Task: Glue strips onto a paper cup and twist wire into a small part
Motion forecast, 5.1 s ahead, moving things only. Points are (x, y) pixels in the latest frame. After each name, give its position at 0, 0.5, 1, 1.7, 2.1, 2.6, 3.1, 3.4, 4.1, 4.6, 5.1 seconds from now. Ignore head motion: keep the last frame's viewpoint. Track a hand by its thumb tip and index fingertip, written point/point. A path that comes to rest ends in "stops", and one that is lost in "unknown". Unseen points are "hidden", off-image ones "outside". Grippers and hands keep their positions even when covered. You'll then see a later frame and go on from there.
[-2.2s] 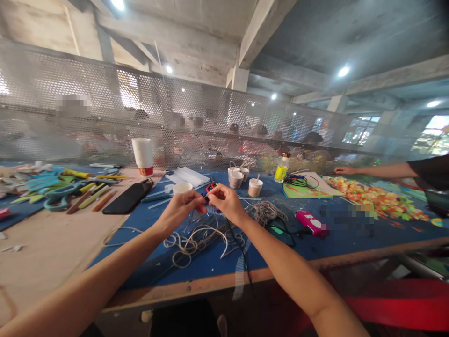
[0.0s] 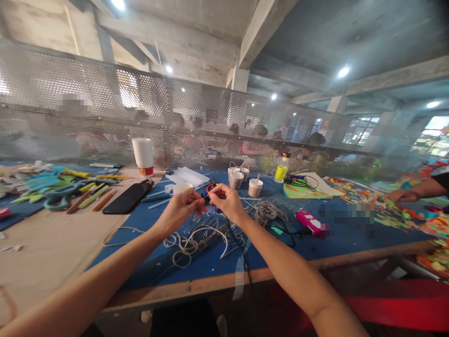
left hand: (207, 200)/(202, 203) (208, 202)/(204, 205) (207, 202)/(204, 206) (206, 199)/(204, 204) (207, 200)/(203, 202) (209, 203)/(206, 208) stops

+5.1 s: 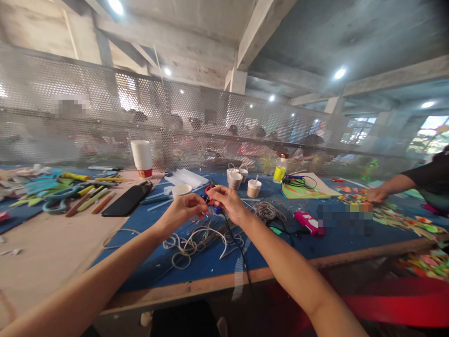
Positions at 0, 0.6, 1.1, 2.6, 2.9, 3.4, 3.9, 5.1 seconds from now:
small thin twisted wire part: (207, 199) (207, 199) (204, 197) (198, 199) stops
left hand: (209, 206)/(207, 207) (206, 201)/(208, 207) (205, 198)/(206, 196) (193, 189)/(192, 190) (194, 191)/(194, 189) (193, 191)/(193, 191) (192, 190)/(192, 190) (197, 194)/(196, 193)
right hand: (210, 193)/(209, 194) (211, 192)/(211, 194) (205, 197)/(207, 198) (200, 199)/(200, 207) (201, 199)/(200, 205) (202, 196)/(204, 201) (199, 197)/(199, 202) (200, 202)/(202, 205)

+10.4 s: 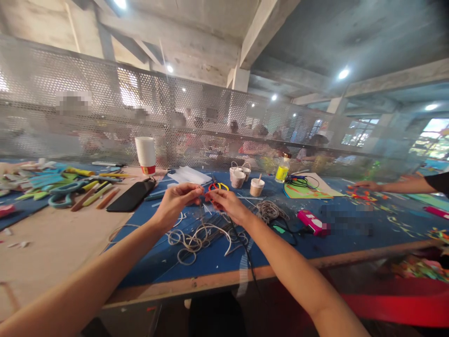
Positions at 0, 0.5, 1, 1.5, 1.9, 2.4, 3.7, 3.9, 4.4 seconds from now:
left hand: (202, 191)/(203, 189) (204, 191)/(204, 190) (197, 193)/(197, 192) (196, 195)/(196, 195) (197, 195)/(197, 194) (197, 195)/(197, 194) (198, 198)/(198, 198) stops
right hand: (211, 192)/(205, 196) (208, 198)/(205, 205) (198, 201)/(201, 204) (200, 202)/(200, 206) (203, 199)/(201, 203) (201, 201)/(203, 204) (202, 200)/(199, 208) (202, 201)/(198, 209) (200, 202)/(200, 204)

